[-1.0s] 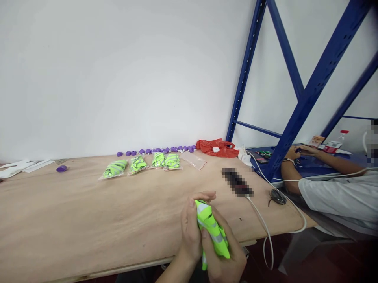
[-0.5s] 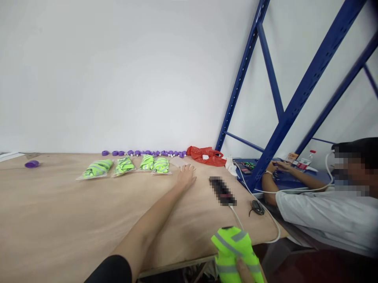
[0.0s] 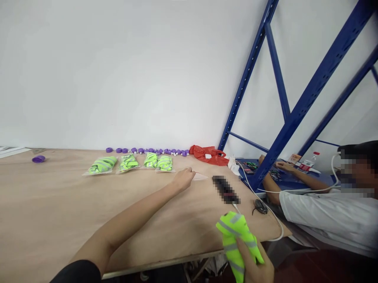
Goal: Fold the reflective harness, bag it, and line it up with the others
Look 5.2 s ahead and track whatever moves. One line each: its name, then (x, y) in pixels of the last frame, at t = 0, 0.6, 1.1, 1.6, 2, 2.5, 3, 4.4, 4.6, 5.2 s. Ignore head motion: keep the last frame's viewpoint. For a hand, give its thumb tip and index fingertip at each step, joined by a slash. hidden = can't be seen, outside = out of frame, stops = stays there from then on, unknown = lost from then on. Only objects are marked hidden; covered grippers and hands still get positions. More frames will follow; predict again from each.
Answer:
neon green reflective harness: (239, 242) (191, 216) (170, 217) (159, 224) (161, 203) (155, 211) (145, 229) stops
clear plastic zip bag: (197, 176) (171, 180) (132, 204) (127, 211) (124, 210) (136, 225) (140, 235) (143, 223) stops
left hand: (193, 179)/(194, 177) (174, 216)/(189, 202) (159, 228)/(161, 216) (150, 241)/(158, 220) (153, 214)/(157, 204) (152, 233)/(160, 197) (156, 227)/(161, 196) (130, 206)/(138, 208) (129, 207)/(135, 206) (128, 207)/(130, 206)
right hand: (234, 234)/(236, 222) (190, 216)/(180, 202) (166, 221)/(158, 211) (154, 229)/(152, 221) (155, 213)/(159, 194) (152, 219)/(154, 199) (150, 211)/(144, 212) (161, 202)/(165, 204) (160, 202)/(162, 204) (156, 205)/(160, 206)

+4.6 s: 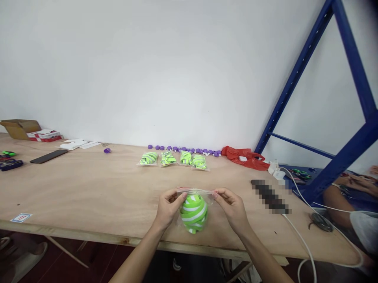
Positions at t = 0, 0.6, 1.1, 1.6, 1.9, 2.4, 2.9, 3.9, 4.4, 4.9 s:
neon green reflective harness: (194, 212) (195, 213) (195, 216) (197, 218) (199, 222) (222, 174) (213, 163) (213, 163) (213, 163) (201, 204)
clear plastic zip bag: (194, 210) (195, 211) (195, 214) (197, 217) (199, 221) (222, 173) (213, 163) (213, 163) (213, 164) (199, 206)
left hand: (187, 193)/(188, 193) (187, 192)/(185, 193) (190, 193)/(191, 195) (198, 198)/(198, 200) (192, 196)/(192, 200) (179, 194)/(182, 189) (158, 214)/(162, 209) (163, 214)/(164, 201) (167, 213)/(169, 205) (195, 215)/(193, 224)
right hand: (213, 193)/(212, 196) (210, 195)/(210, 198) (207, 197)/(206, 199) (204, 200)/(204, 204) (207, 202)/(207, 207) (226, 164)/(223, 165) (224, 185)/(220, 181) (215, 174)/(214, 172) (212, 172)/(214, 172) (195, 228)/(201, 233)

